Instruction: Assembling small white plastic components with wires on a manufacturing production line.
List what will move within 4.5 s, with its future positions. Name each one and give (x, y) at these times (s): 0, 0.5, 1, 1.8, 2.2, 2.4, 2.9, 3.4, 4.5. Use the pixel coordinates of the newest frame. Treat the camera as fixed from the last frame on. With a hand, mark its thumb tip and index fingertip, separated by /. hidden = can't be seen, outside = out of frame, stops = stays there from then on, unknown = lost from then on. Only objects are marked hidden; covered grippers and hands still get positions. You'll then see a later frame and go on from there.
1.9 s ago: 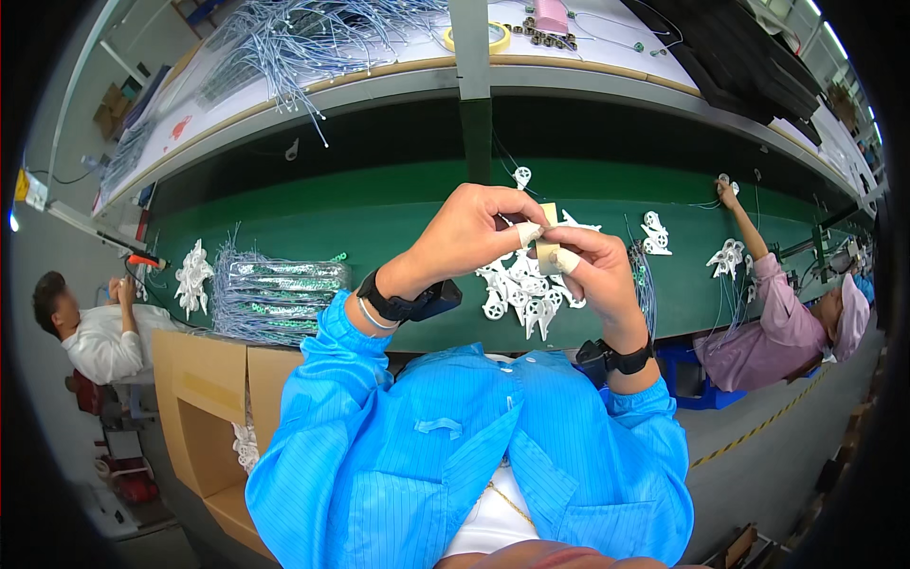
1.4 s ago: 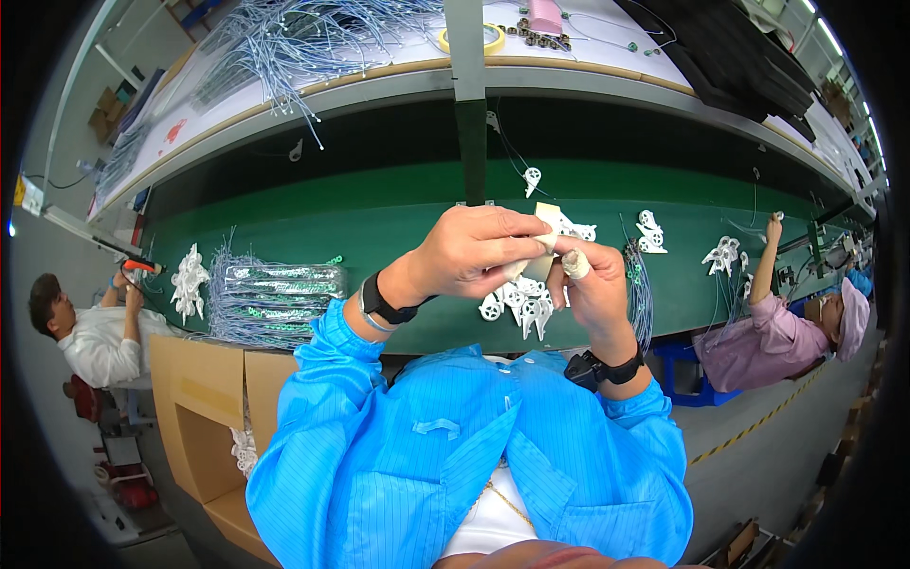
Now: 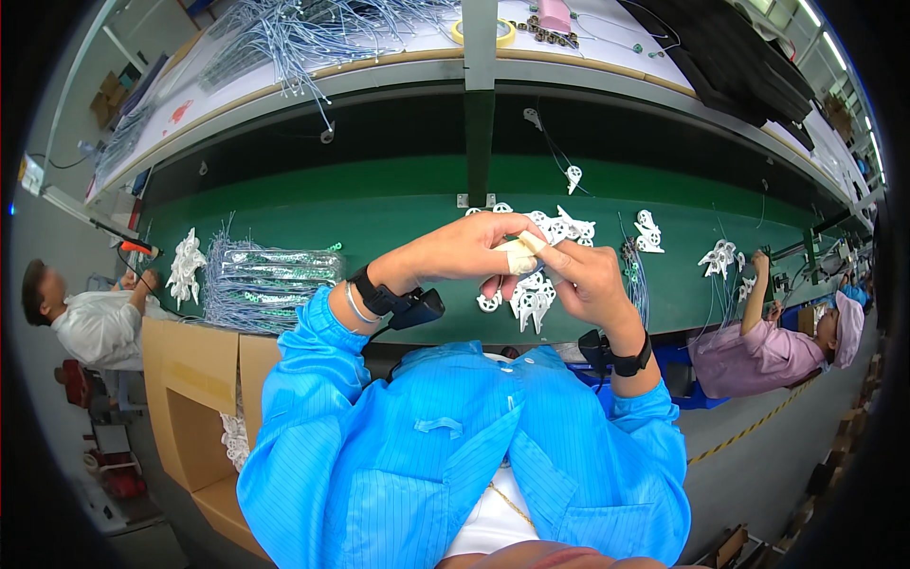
roll of masking tape: (523, 250) (521, 248) (529, 201) (504, 222) (516, 228) (518, 231) (523, 184) (590, 23) hidden
left hand: (536, 263)/(544, 262) (529, 271)/(541, 224) (520, 249)/(533, 217) (507, 260)/(504, 252) (520, 267)/(518, 264) (521, 265)/(522, 265) (539, 222)/(538, 212) (602, 56)/(606, 48) (617, 273)/(626, 262)
right hand: (559, 277)/(532, 250) (560, 257)/(548, 236) (553, 246)/(552, 239) (538, 257)/(541, 258) (544, 267)/(539, 266) (556, 268)/(549, 271) (601, 242)/(589, 237) (685, 237)/(647, 212) (627, 303)/(619, 270)

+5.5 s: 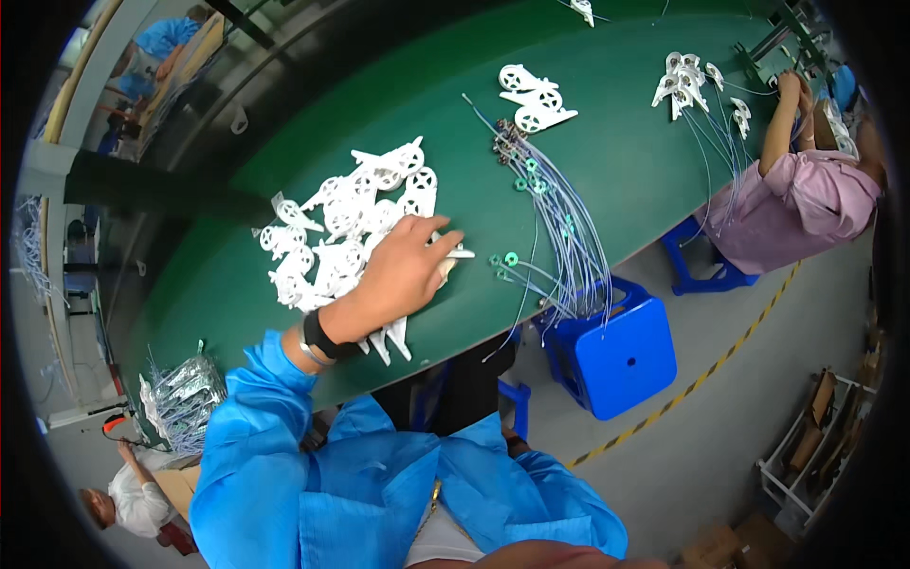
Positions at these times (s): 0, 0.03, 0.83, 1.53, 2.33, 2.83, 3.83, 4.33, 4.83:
pair of white plastic housings: (542, 110) (542, 110) (501, 85) (389, 169) hidden hidden hidden hidden hidden
white plastic wheel housing: (522, 80) (522, 80) (522, 80) (570, 91) hidden hidden hidden hidden hidden
thin blue wire with green ring: (537, 273) (537, 273) (537, 273) (537, 273) (539, 261) (659, 244) (534, 324) (483, 252) hidden
left hand: (446, 266)/(466, 232) (454, 259)/(475, 224) (495, 104)/(498, 77) (415, 239)/(432, 222) (350, 205)/(358, 184) (498, 343)/(487, 272) (524, 292)/(509, 262) (503, 307)/(485, 265) (508, 322)/(453, 285)
right hand: (498, 424)/(504, 419) (498, 424)/(504, 418) (544, 373)/(547, 371) (585, 102)/(584, 97) (562, 241)/(559, 224) (701, 177)/(687, 152) (555, 346)/(549, 339) (526, 334)/(535, 324) (497, 307)/(500, 309)

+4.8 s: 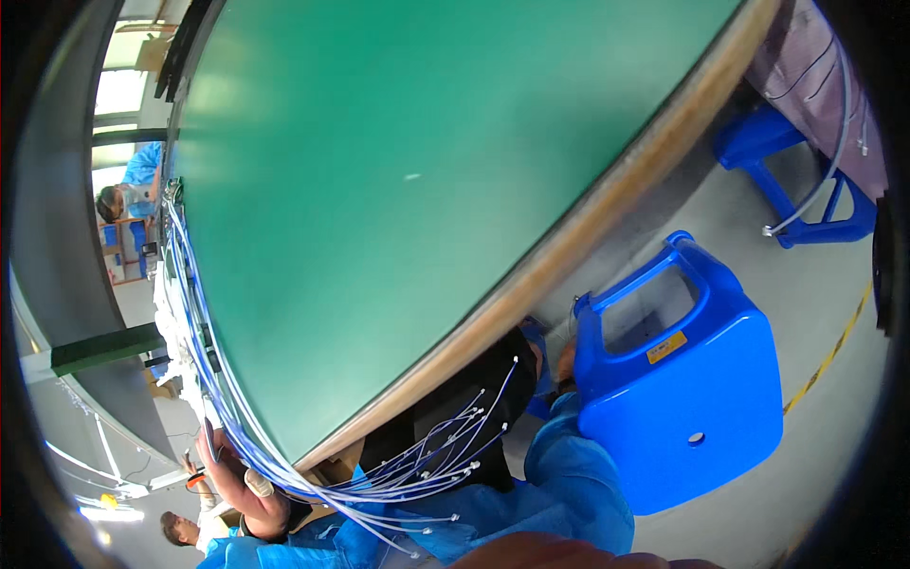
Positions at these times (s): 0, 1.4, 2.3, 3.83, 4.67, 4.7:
thin blue wire with metal end: hidden hidden hidden (70, 254) (69, 273) (67, 280)
thin blue wire with metal end: hidden hidden (91, 443) (178, 98) hidden hidden
left hand: (251, 478)/(198, 425) (172, 316)/(179, 289) (233, 494)/(168, 370) (99, 288)/(108, 281) (98, 306)/(105, 303) (92, 309)/(97, 306)

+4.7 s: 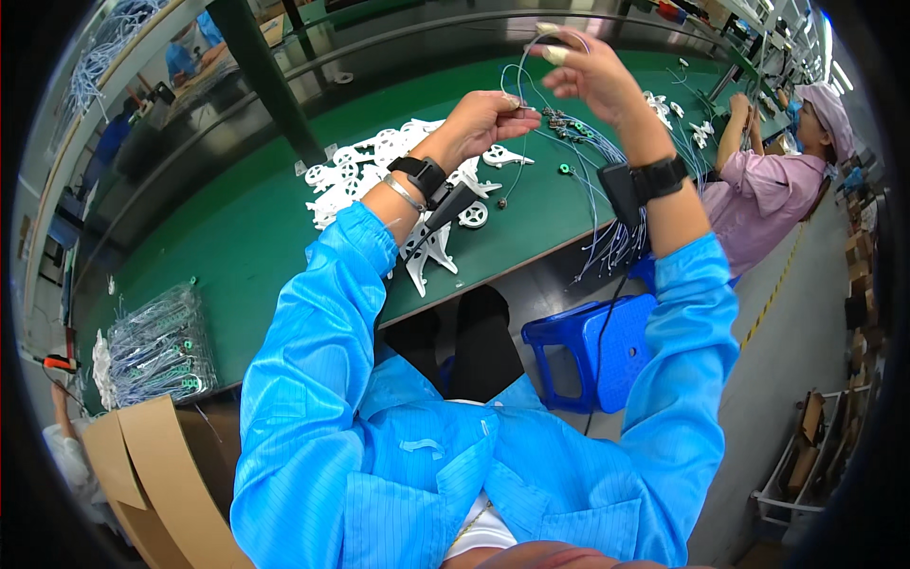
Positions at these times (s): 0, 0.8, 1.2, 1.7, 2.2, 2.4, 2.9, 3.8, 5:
white plastic wheel housing: (502, 156) (502, 156) (502, 156) (502, 156) (506, 155) (508, 154) (457, 193) (466, 286) (514, 322)
thin blue wire with metal end: (510, 74) (485, 63) (475, 110) (474, 74) (529, 165) (541, 169) (522, 167) (529, 292) (528, 326)
left hand: (516, 105)/(525, 112) (451, 38)/(462, 43) (474, 62)/(477, 74) (449, 59)/(465, 65) (493, 147)/(498, 139) (493, 161)/(496, 148) (459, 207)/(463, 175) (470, 301)/(483, 270) (492, 290)/(519, 308)
right hand: (554, 54)/(543, 38) (575, 190)/(566, 193) (566, 156)/(554, 155) (587, 119)/(597, 113) (566, 143)/(553, 141) (580, 154)/(569, 149) (492, 181)/(487, 173) (492, 299)/(481, 287) (524, 341)/(504, 296)

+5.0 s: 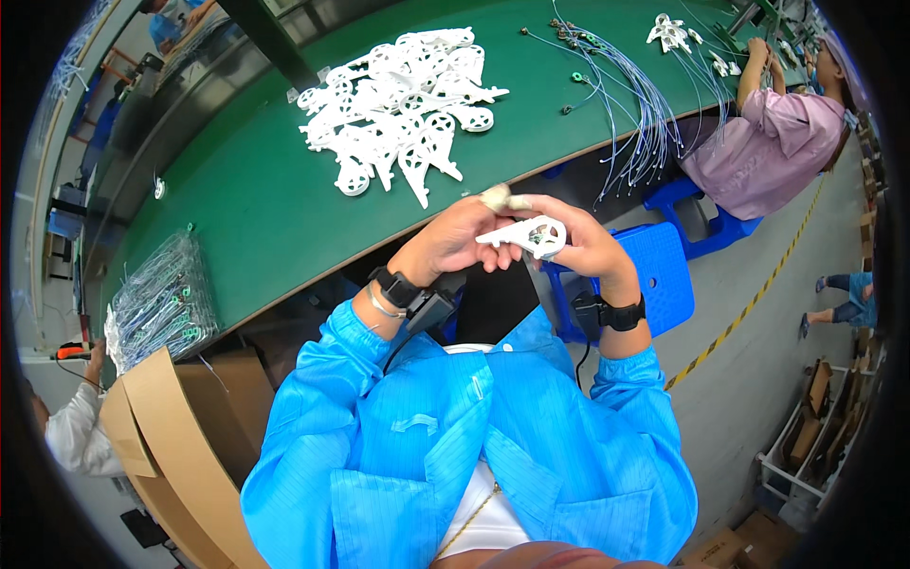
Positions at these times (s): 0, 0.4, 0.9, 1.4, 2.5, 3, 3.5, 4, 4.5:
white plastic wheel housing: (529, 235) (534, 222) (527, 218) (513, 222) (518, 221) (524, 222) (514, 229) (503, 232) (504, 239)
thin blue wire with metal end: (545, 238) (560, 206) (512, 197) (486, 208) hidden hidden hidden hidden hidden
left hand: (503, 197)/(533, 219) (532, 237)/(535, 223) (525, 242)/(523, 201) (509, 242)/(514, 206) (523, 246)/(515, 203) (517, 248)/(517, 200) (506, 238)/(517, 216) (494, 233)/(503, 216) (498, 252)/(506, 211)
right hand: (540, 254)/(516, 202) (591, 203)/(598, 160) (527, 226)/(535, 215) (526, 230)/(525, 207) (525, 225)/(528, 211) (530, 227)/(530, 211) (519, 231)/(517, 216) (512, 235)/(512, 224) (513, 246)/(511, 232)

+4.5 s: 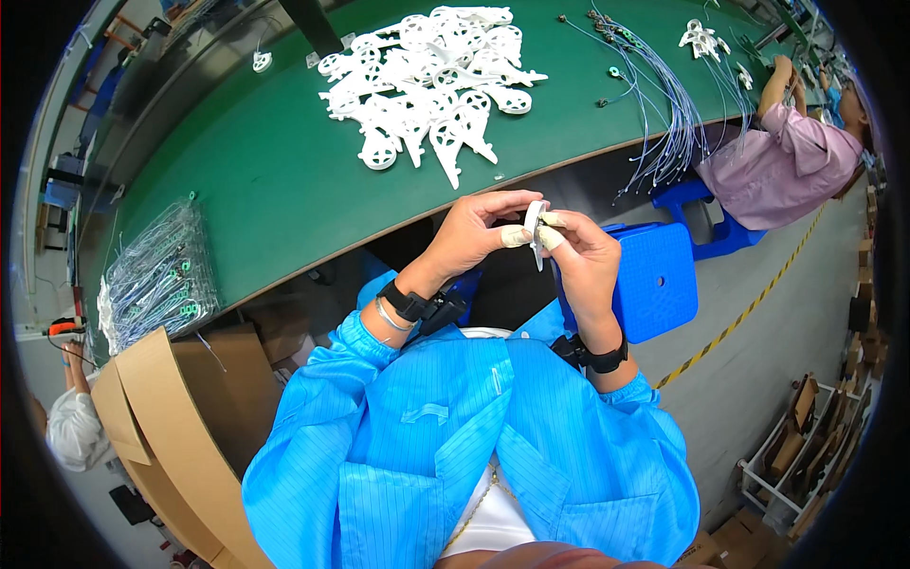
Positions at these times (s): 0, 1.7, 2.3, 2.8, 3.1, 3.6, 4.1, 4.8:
white plastic wheel housing: (536, 228) (521, 225) (515, 219) (517, 222) (511, 229) (507, 230) (505, 235) (494, 228)
thin blue wire with metal end: hidden hidden (493, 256) (482, 254) (482, 256) (483, 261) (484, 265) (504, 274)
left hand: (532, 241)/(542, 199) (518, 246)/(526, 197) (504, 222)/(520, 189) (509, 233)/(517, 190) (504, 235)/(515, 199) (506, 255)/(518, 205) (503, 235)/(516, 205) (497, 208)/(515, 206)
right hand: (547, 236)/(547, 222) (533, 238)/(533, 220) (529, 231)/(530, 203) (524, 231)/(530, 217) (527, 236)/(537, 225) (517, 250)/(522, 236) (524, 234)/(529, 230) (515, 215)/(509, 205)

